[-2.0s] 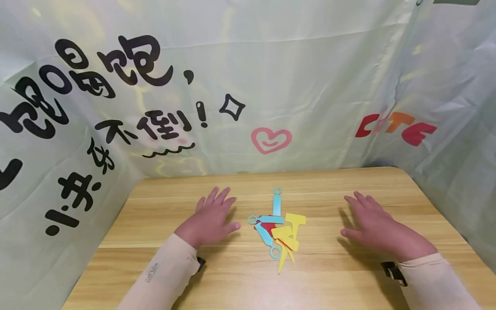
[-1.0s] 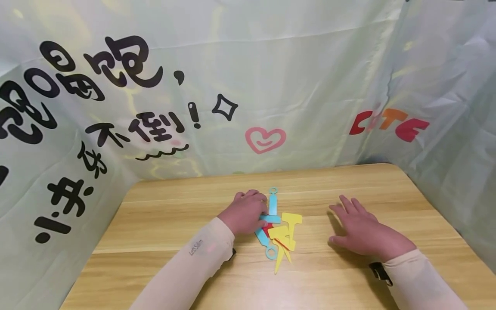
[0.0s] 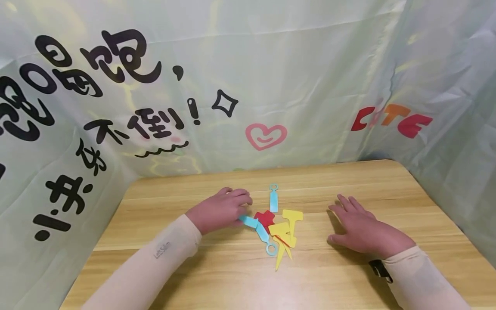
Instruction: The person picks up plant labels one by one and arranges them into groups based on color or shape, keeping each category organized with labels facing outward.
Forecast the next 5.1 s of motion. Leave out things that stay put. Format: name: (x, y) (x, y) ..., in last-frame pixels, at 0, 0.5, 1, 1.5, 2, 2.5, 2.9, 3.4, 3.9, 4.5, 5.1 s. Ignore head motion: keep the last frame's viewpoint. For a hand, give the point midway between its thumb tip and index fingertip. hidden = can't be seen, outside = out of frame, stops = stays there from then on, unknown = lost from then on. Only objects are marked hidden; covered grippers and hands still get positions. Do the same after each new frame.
blue ring-top plant label: (246, 220) (223, 242) (215, 245) (213, 240) (214, 235) stops
blue ring-top plant label: (264, 236) (264, 236) (264, 236) (264, 236) (264, 236) (264, 236) (258, 229) (257, 228) (246, 237) (235, 237) (229, 237)
left hand: (248, 222) (222, 231) (219, 236) (219, 232) (214, 233) (216, 238) stops
right hand: (334, 224) (333, 225) (333, 226) (333, 226) (301, 225) (270, 245) (270, 242) (272, 241) (258, 236) (237, 230) (230, 232)

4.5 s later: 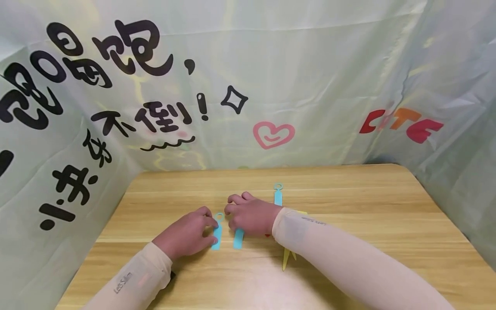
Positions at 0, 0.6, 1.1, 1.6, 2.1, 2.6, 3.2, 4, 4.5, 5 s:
blue ring-top plant label: (278, 196) (278, 196) (278, 196) (278, 196) (277, 201) (276, 205) (272, 209) (242, 228) stops
right hand: (241, 228) (234, 230) (233, 233) (232, 231) (269, 194) (283, 200) (275, 202) (249, 233) stops

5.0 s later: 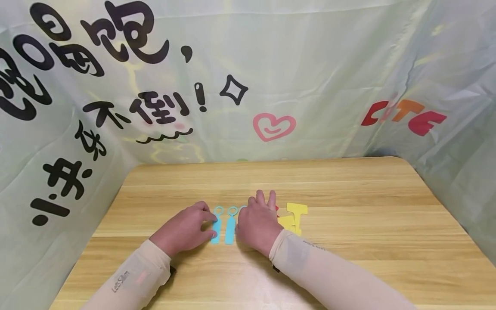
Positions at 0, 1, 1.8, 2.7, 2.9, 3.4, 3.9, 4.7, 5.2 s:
yellow T-shaped plant label: (297, 213) (297, 213) (297, 213) (297, 213) (297, 213) (298, 203) (301, 206) (270, 252) (257, 269)
left hand: (219, 231) (219, 229) (244, 227) (251, 230) stops
right hand: (248, 230) (292, 232) (293, 240) (294, 229) (300, 225) (303, 223) (304, 219) (274, 261) (263, 278)

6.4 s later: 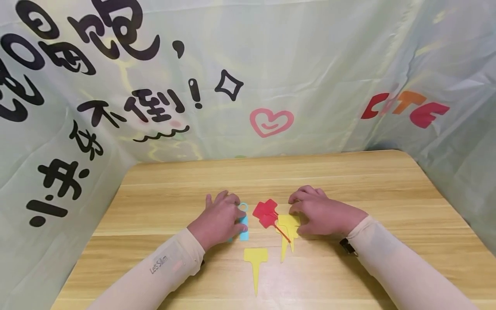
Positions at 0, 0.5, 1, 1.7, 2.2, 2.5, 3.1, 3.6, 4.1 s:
yellow T-shaped plant label: (291, 224) (293, 222) (305, 216) (280, 254) (283, 259) stops
yellow T-shaped plant label: (286, 235) (286, 235) (286, 235) hidden hidden hidden (298, 226) (297, 226) (308, 221)
right hand: (300, 224) (302, 222) (315, 214) (294, 248) (296, 253) (296, 255) (310, 228) (311, 228) (322, 222)

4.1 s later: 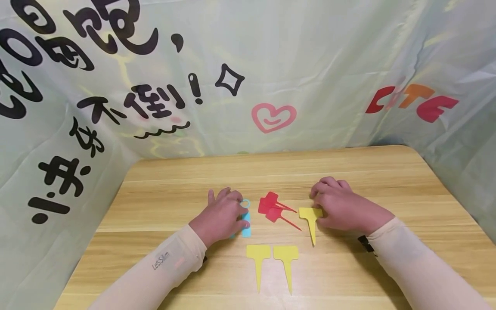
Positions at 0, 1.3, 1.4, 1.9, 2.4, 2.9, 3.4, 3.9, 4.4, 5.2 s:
yellow T-shaped plant label: (311, 219) (316, 258) stops
red thin-stemmed plant label: (264, 205) (264, 205) (264, 205) (264, 205) (264, 205) (264, 205) (264, 207) (265, 209) (281, 206) (326, 206)
right hand: (325, 220) (332, 254) (332, 254) (322, 242) (294, 218) (287, 212) (289, 211) (290, 215) (307, 219) (343, 225)

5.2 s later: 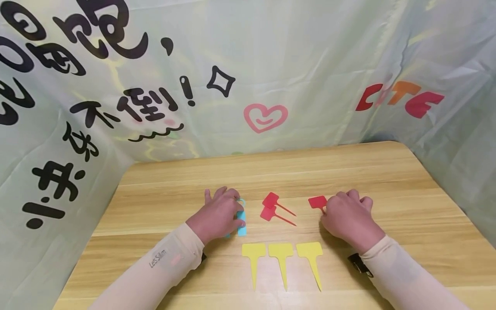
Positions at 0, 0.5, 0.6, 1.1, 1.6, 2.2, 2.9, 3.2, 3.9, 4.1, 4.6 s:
red thin-stemmed plant label: (271, 200) (271, 200) (271, 200) (271, 200) (271, 200) (267, 202) (287, 191) (318, 192) (335, 200) (334, 200) hidden
right hand: (336, 221) (336, 222) (336, 222) (330, 219) (289, 213) (287, 209) (312, 206) (340, 209) (357, 215) (356, 215) (320, 217)

